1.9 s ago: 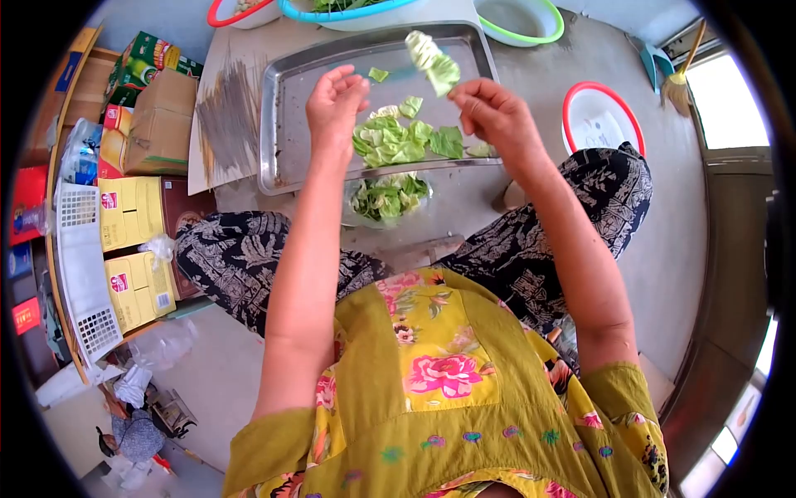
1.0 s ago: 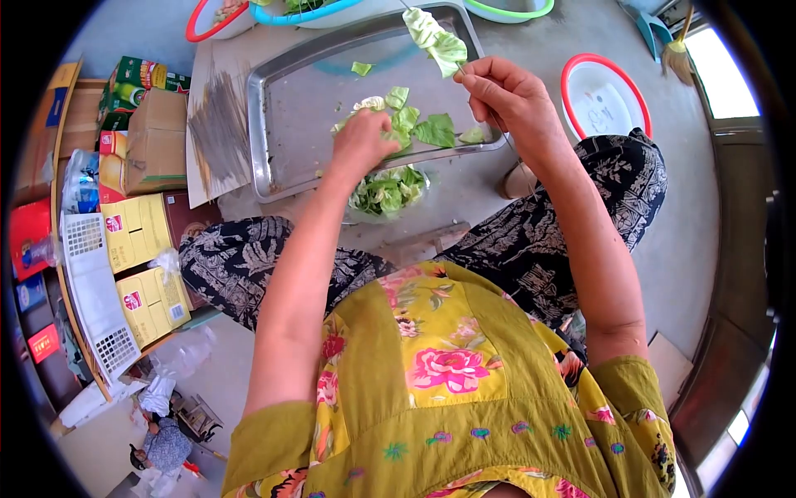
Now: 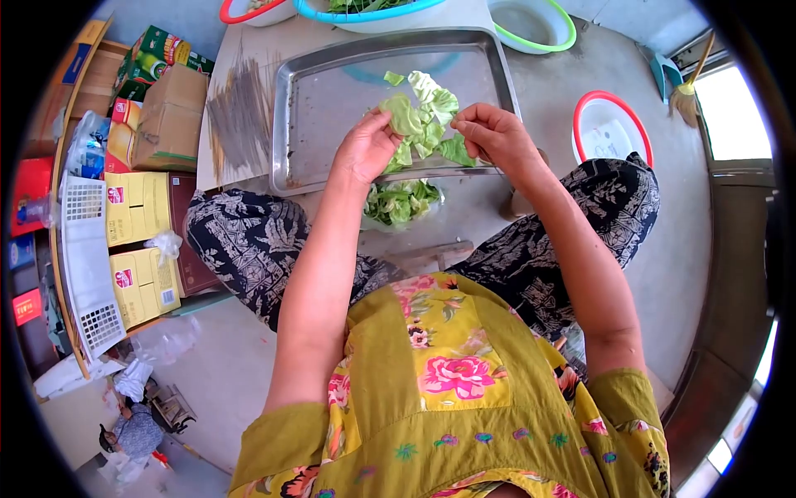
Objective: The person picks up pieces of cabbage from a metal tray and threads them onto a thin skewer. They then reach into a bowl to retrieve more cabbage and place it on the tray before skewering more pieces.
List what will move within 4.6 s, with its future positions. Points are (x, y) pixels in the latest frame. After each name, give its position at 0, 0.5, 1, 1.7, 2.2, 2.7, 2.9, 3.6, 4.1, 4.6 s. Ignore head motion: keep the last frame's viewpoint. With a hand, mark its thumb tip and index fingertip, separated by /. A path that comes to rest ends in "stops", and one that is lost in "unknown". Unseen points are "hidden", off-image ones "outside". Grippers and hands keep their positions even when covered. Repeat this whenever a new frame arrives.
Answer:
thin skewer loaded with cabbage: (448, 115) (428, 131) (420, 144) (423, 141) (422, 141) (423, 141) (423, 141) (423, 136) stops
large pale cabbage leaf: (400, 115) (355, 105) (350, 98) (357, 92) (358, 91) (360, 90) (362, 90) (369, 92) stops
left hand: (385, 106)/(394, 100) (348, 103)/(349, 98) (338, 96)/(345, 93) (354, 95)/(356, 94) (356, 93)/(359, 91) (355, 92)/(359, 91) (356, 94)/(361, 91) (360, 90)/(365, 89) (362, 89)/(371, 91) (366, 87)/(373, 87)
right hand: (460, 124)/(457, 130) (448, 143)/(447, 149) (440, 156)/(439, 162) (445, 152)/(444, 158) (445, 152)/(446, 159) (446, 152)/(445, 159) (446, 153)/(446, 159) (447, 152)/(447, 156) (449, 152)/(450, 152) (449, 153)/(452, 152)

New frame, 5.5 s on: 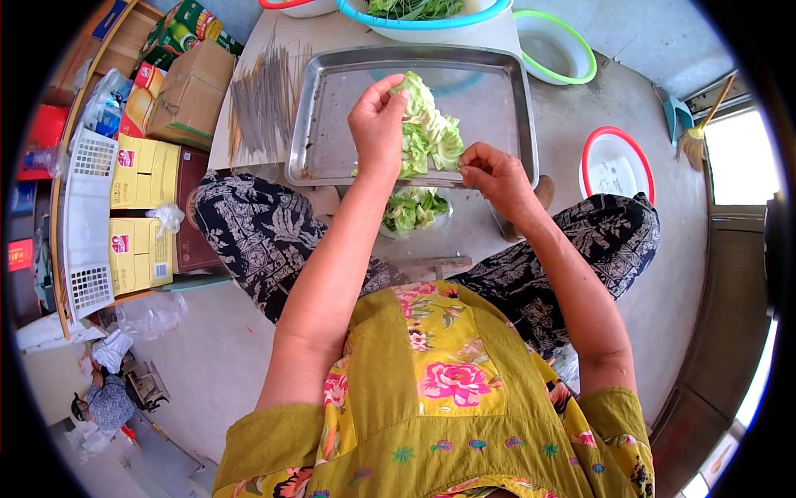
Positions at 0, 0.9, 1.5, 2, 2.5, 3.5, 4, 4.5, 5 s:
thin skewer loaded with cabbage: (444, 147) (444, 149) (444, 149) (443, 147) (442, 147) (454, 134) (456, 130) (500, 95) (492, 64)
large pale cabbage leaf: (414, 96) (415, 99) (415, 100) (413, 100) (411, 100) (428, 75) (429, 71) (508, 25) outside
right hand: (465, 172)/(467, 170) (464, 169)/(470, 170) (462, 168)/(467, 165) (475, 170)/(470, 168) (469, 171)/(466, 170) (469, 159)/(470, 161) (467, 156)/(467, 159) (493, 125)/(494, 128) (509, 109)/(500, 105)

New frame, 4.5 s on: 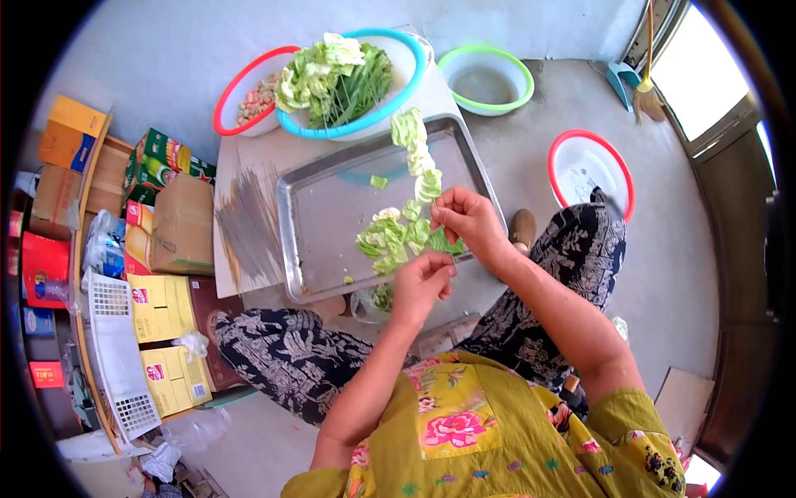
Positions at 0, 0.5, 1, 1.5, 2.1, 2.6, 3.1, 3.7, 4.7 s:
thin skewer loaded with cabbage: (428, 189) (407, 172) (311, 86) (315, 67) (301, 70) (306, 61) (302, 80) hidden hidden
large pale cabbage leaf: (408, 128) (390, 105) (304, 52) (320, 33) (298, 41) (301, 34) (297, 54) hidden hidden
left hand: (452, 269)/(452, 264) (434, 260)/(432, 255) (324, 146)/(324, 141) (327, 103)/(327, 99) (323, 103)/(318, 82) (323, 99)/(327, 81) (285, 169)/(287, 156) (271, 248)/(273, 252) (278, 272)/(281, 275)
right hand: (436, 211)/(438, 213) (439, 198)/(432, 195) unknown

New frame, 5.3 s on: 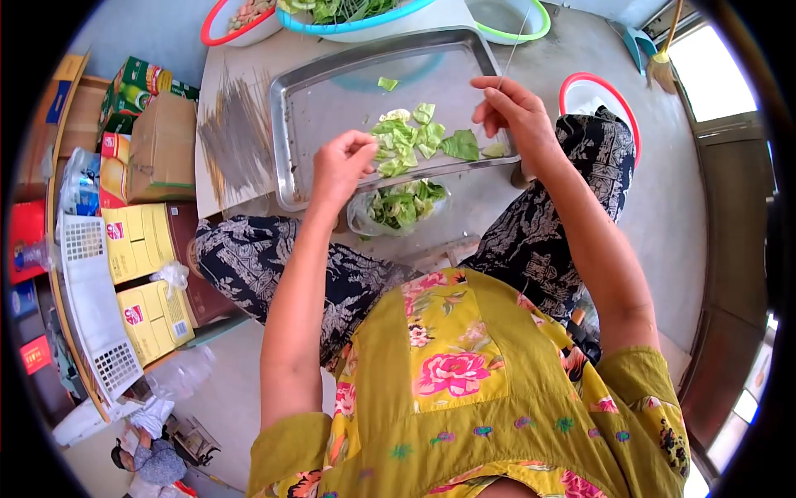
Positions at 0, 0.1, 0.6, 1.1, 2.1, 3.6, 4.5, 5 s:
thin metal skewer: (502, 95) (506, 90) (494, 85) (485, 103) (441, 127) (461, 154) (438, 160) (444, 149)
light green cabbage piece: hidden hidden hidden hidden (381, 119) (376, 129) (366, 115) (408, 131)
left hand: (379, 148)/(379, 148) (374, 142)/(374, 142) (379, 149)/(374, 147) (416, 146)/(416, 131) (368, 123)/(373, 116) (375, 134)/(372, 128) (358, 126)/(355, 119) (396, 135)/(395, 123)
right hand: (490, 91)/(474, 87) (502, 87)/(487, 81) (489, 87)/(473, 83) (482, 94)/(469, 92) (440, 130)/(430, 130) (447, 141)/(441, 142) (428, 154)/(417, 155) (429, 136)/(426, 143)

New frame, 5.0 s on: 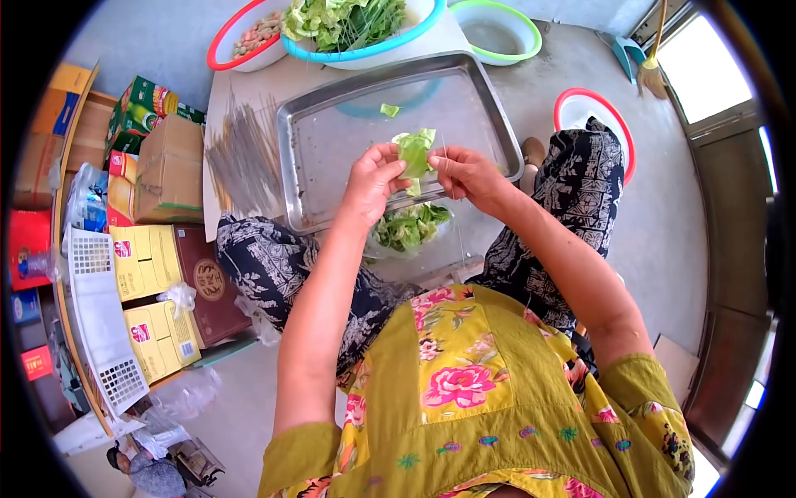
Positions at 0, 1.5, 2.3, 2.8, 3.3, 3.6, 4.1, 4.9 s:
thin metal skewer: (448, 172) (506, 119) (441, 149) (440, 162) (440, 171) (444, 170) stops
light green cabbage piece: (413, 156) (484, 119) (430, 151) (424, 154) (414, 150) (417, 149) (413, 148) (417, 158)
dark green cabbage leaf: hidden (447, 153) (427, 179) (423, 177) (417, 173) (417, 165) (415, 164) (425, 178)
left hand: (402, 160)/(401, 148) (437, 154)/(435, 152) (421, 171)/(423, 158) (418, 163)/(420, 149) (415, 157)/(411, 142) (388, 151)/(396, 160) (399, 153)/(395, 150) (411, 164)/(412, 164)
right hand: (434, 159)/(431, 166) (494, 111)/(491, 121) (433, 158)/(436, 167) (430, 153)/(430, 171) (429, 162)/(438, 176) (433, 154)/(439, 167) (428, 166)/(437, 175) (432, 167)/(437, 174)

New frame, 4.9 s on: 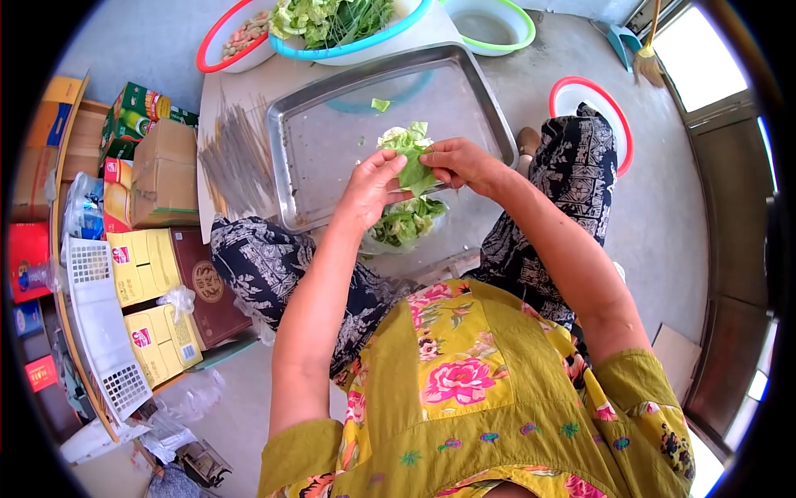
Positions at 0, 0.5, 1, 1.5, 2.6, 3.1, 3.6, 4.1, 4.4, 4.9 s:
thin metal skewer: (438, 162) (443, 145) (440, 150) (429, 148) (423, 190) stops
dark green cabbage leaf: (415, 172) (405, 159) (406, 159) (374, 146) (357, 136) (366, 138) (362, 141) (361, 140) (367, 143) (359, 141)
left hand: (401, 158)/(403, 158) (391, 153)/(395, 149) (388, 152)/(392, 148) (371, 149)/(359, 128) (356, 145)/(342, 124) (364, 146)/(353, 128) (349, 144)/(343, 131) (350, 145)/(344, 133) (356, 145)/(352, 133) (348, 143)/(342, 130)
right hand: (423, 160)/(428, 168) (422, 152)/(428, 151) (422, 153)/(427, 156) (424, 152)/(409, 149) (418, 190)/(398, 179) (417, 185)/(398, 177) (413, 189)/(392, 174) stops

